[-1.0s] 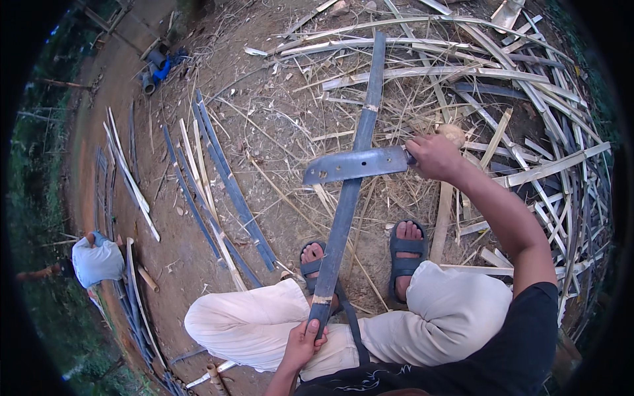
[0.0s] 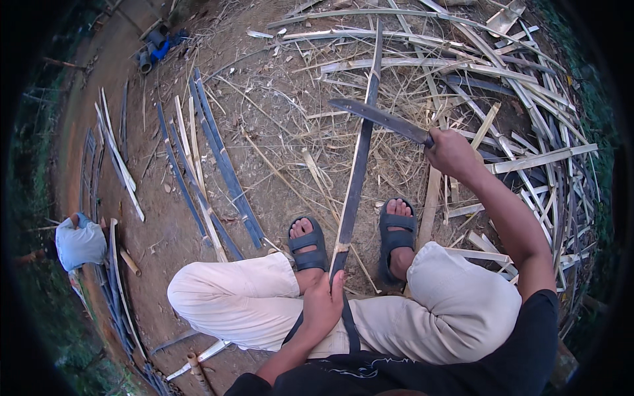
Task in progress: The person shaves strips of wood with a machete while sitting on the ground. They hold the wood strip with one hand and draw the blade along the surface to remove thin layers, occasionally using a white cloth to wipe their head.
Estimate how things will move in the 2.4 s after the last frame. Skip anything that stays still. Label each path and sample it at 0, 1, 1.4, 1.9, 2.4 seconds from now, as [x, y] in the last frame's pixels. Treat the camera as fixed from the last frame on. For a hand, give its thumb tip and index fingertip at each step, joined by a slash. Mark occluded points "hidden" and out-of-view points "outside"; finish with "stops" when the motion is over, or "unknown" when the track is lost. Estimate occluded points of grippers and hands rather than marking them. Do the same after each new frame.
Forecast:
machete with holes in its blade: [391, 122] [382, 106] [384, 79] [340, 163] [348, 126]
long dark bamboo strip: [361, 163] [342, 194] [325, 205] [318, 212] [310, 212]
left hand: [341, 276]/[339, 282] [297, 350]/[298, 356] [284, 368]/[286, 369] [273, 369]/[277, 377] [257, 367]/[268, 378]
right hand: [427, 153]/[435, 147] [412, 130]/[417, 127] [415, 100]/[419, 100] [387, 153]/[388, 147] [389, 139]/[391, 134]

